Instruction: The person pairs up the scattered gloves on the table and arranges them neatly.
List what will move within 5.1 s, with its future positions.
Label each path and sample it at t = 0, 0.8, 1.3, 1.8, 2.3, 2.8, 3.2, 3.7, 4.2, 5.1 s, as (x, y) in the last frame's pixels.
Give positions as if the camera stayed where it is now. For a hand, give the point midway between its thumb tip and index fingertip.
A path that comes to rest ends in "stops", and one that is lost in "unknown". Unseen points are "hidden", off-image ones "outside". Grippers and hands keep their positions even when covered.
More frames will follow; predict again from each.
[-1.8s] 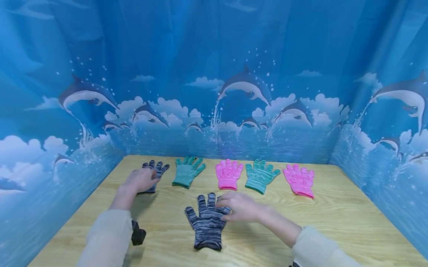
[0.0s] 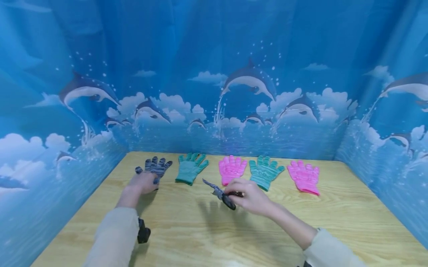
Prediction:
black and grey striped glove: (223, 196) (229, 193) (230, 193) (227, 193) (219, 190) (198, 192) (176, 209) (178, 214) (178, 218) (180, 219)
black and grey striped glove: (154, 171) (154, 174) (156, 173) (154, 168) (152, 164) (147, 161) (143, 161) (144, 163) (145, 165) (153, 168)
left hand: (158, 181) (150, 188) (152, 185) (148, 170) (145, 159) (140, 156) (135, 157) (138, 158) (139, 160) (145, 163)
right hand: (226, 197) (233, 193) (234, 193) (232, 193) (225, 189) (199, 190) (179, 210) (175, 222) (177, 236) (186, 230)

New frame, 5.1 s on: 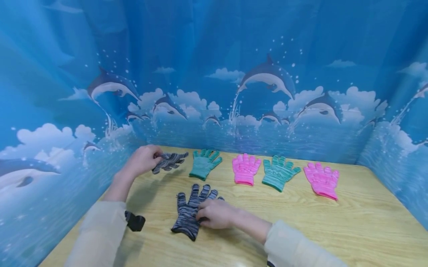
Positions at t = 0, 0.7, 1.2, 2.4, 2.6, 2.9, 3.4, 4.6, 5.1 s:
black and grey striped glove: (169, 162) (181, 166) (191, 169) (201, 205) stops
left hand: (161, 157) (172, 161) (181, 166) (197, 218) (194, 224) (193, 231) (195, 227) (197, 227) (196, 232)
right hand: (198, 224) (206, 223) (209, 223) (210, 223) (211, 224) (212, 222) (212, 213) (211, 214) (213, 211)

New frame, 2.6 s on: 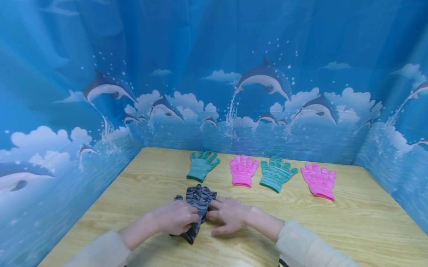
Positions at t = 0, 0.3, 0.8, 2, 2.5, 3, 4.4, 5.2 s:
left hand: (192, 226) (191, 233) (193, 229) (195, 229) (193, 234) (196, 232) (197, 216) (180, 198)
right hand: (208, 226) (209, 224) (209, 215) (209, 216) (210, 213) (213, 197) (218, 199) (210, 213)

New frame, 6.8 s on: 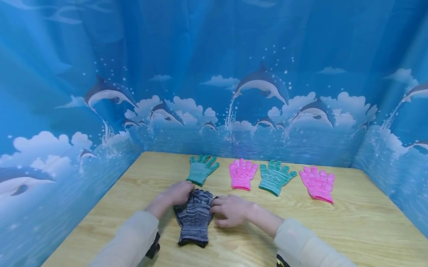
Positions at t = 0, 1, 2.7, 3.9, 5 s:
left hand: (191, 194) (191, 200) (204, 186) (199, 196) (209, 195)

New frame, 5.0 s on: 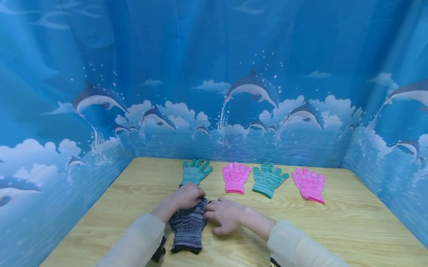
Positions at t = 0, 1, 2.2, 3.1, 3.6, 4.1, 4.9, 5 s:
left hand: (202, 199) (205, 199) (204, 203) (204, 203) (203, 200) (204, 200) (202, 210) (202, 211)
right hand: (206, 225) (209, 225) (210, 220) (213, 217) (212, 215) (213, 217) (209, 217) (209, 217)

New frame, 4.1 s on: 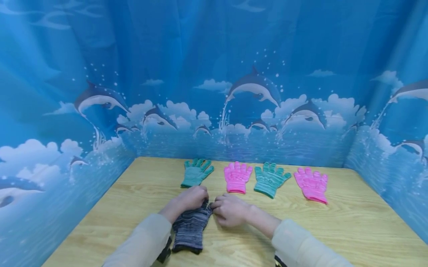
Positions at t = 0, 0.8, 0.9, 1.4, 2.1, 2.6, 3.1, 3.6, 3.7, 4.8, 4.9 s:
left hand: (206, 200) (203, 210) (203, 211) (201, 218) (200, 222) (202, 222) (204, 225) (205, 223) (204, 223) (190, 198) (192, 196)
right hand: (214, 217) (210, 217) (210, 217) (212, 214) (207, 208) (211, 207) (214, 209) (215, 210) (215, 211) (206, 214) (205, 217)

